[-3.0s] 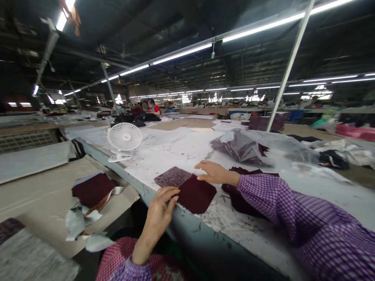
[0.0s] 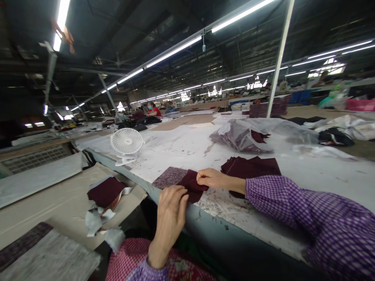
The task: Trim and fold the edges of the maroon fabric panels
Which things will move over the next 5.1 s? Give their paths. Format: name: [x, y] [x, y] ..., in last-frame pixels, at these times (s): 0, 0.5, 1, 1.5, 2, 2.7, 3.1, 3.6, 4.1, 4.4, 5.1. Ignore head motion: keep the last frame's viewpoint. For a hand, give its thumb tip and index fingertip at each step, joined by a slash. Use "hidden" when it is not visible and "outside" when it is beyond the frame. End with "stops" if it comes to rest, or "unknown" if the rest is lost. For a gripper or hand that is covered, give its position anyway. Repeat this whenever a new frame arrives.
maroon fabric panel: [192, 186] [191, 186] [191, 187] [194, 186] [219, 154] [211, 159] [207, 163] [192, 212] [211, 214] [211, 209] [213, 204]
left hand: [182, 197]/[184, 194] [190, 200]/[191, 194] [189, 201]/[189, 195] [186, 200]/[189, 195] [192, 199]/[193, 193] [176, 197]/[185, 194] [162, 182]/[164, 175] [185, 202]/[182, 192] [190, 202]/[189, 187] [200, 188]/[200, 178] [202, 183]/[207, 179]
right hand: [200, 184]/[200, 186] [196, 199]/[189, 178] [201, 190]/[196, 186] [199, 187]/[202, 189] [224, 145]/[225, 144] [212, 153]/[213, 153] [206, 154]/[211, 158] [192, 205]/[185, 188] [210, 195]/[196, 178] [215, 193]/[201, 179] [226, 179]/[226, 181]

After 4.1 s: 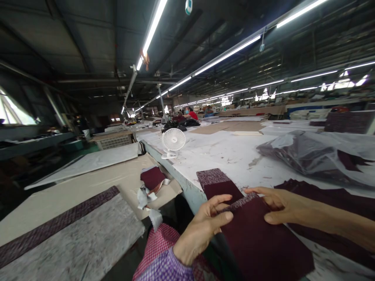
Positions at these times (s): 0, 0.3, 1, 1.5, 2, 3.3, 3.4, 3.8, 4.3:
maroon fabric panel: [261, 238] [261, 232] [262, 227] [263, 229] [265, 229] [267, 229] [268, 230] [258, 231] [265, 230]
left hand: [237, 214]/[233, 197] [246, 203]/[246, 192] [246, 198]/[252, 195] [248, 199]/[258, 198] [248, 198]/[257, 198] [249, 201]/[258, 200] [248, 201]/[257, 202] [243, 199]/[251, 200] [249, 202]/[256, 203]
right hand: [261, 215]/[240, 190] [265, 216]/[246, 193] [281, 203]/[280, 206] [269, 200]/[260, 198] [265, 197]/[254, 196] [264, 200]/[257, 200] [265, 201]/[258, 202] [264, 196]/[255, 197] [265, 202]/[256, 203]

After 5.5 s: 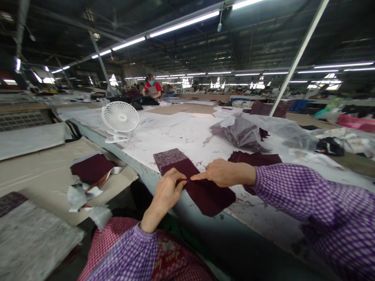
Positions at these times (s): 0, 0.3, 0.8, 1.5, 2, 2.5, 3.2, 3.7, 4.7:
maroon fabric panel: [210, 195] [209, 197] [209, 198] [209, 192] [262, 174] [269, 164] stops
maroon fabric panel: [178, 166] [178, 166] [178, 166] [178, 166] [178, 166] [184, 167] [179, 169] [129, 164] [212, 192]
left hand: [184, 180]/[187, 180] [184, 182]/[187, 183] [182, 180]/[185, 184] [183, 191]/[183, 184] [187, 179]/[187, 174] [175, 167]/[175, 175] [166, 166]/[167, 173] [122, 165]/[123, 177] [204, 172]/[207, 169]
right hand: [213, 176]/[193, 177] [213, 177]/[191, 178] [212, 175]/[190, 179] [199, 184]/[200, 176] [259, 154]/[257, 152] [195, 166]/[194, 171] [185, 167]/[186, 168] [186, 168]/[183, 166] [216, 170]/[210, 166]

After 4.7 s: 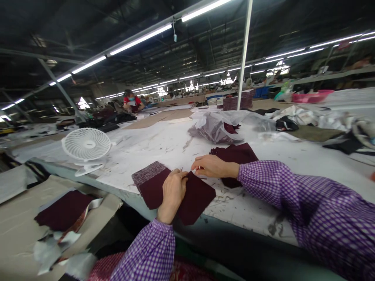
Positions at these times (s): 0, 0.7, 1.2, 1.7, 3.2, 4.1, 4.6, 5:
maroon fabric panel: [194, 198] [195, 199] [194, 199] [190, 200] [236, 164] [234, 156] stops
maroon fabric panel: [154, 186] [154, 186] [154, 186] [154, 186] [154, 186] hidden hidden [177, 185]
left hand: [186, 178]/[189, 174] [187, 178]/[192, 179] [181, 181]/[187, 181] [169, 189]/[175, 189] [174, 189]/[173, 188] unknown
right hand: [196, 174]/[191, 171] [198, 175]/[196, 175] [196, 175]/[191, 178] [197, 179]/[185, 182] [225, 149]/[224, 150] [167, 184]/[165, 182] [165, 175]/[163, 176] [188, 187]/[179, 167]

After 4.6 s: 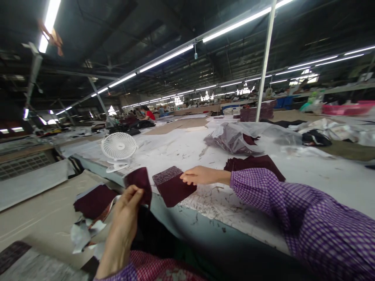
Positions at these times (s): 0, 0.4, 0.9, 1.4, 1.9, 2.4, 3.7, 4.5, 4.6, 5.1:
maroon fabric panel: hidden [198, 189] [208, 203] [211, 204] [209, 204] [202, 204] [205, 204] [253, 166] stops
maroon fabric panel: [175, 188] [175, 188] [175, 188] [175, 188] [175, 188] [175, 188] [175, 188] [179, 183] [179, 185] [142, 184]
right hand: [184, 179]/[180, 180] [205, 193]/[196, 173] [213, 183]/[206, 177] [215, 183]/[210, 184] [212, 184]/[205, 186] [208, 186]/[195, 189] [201, 189]/[199, 185] unknown

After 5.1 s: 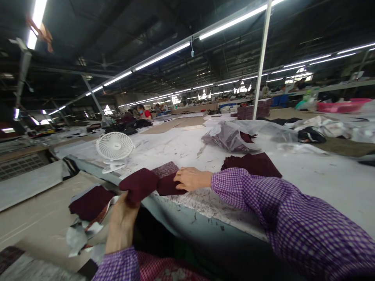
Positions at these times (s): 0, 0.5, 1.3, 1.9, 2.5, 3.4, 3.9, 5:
maroon fabric panel: [139, 185] [173, 184] [204, 203] [205, 203] [201, 203] [201, 203] [201, 203] [252, 174]
left hand: [132, 190]/[130, 187] [172, 194]/[174, 196] [198, 182]/[201, 180] [199, 181]/[202, 183] [181, 190]/[185, 192] [174, 190]/[177, 193] [179, 191]/[178, 190] [177, 186]/[181, 189]
right hand: [176, 189]/[175, 184] [182, 168]/[181, 174] [209, 177]/[205, 178] [206, 177]/[203, 181] [209, 183]/[205, 182] [197, 186]/[182, 192] [201, 185]/[197, 183] unknown

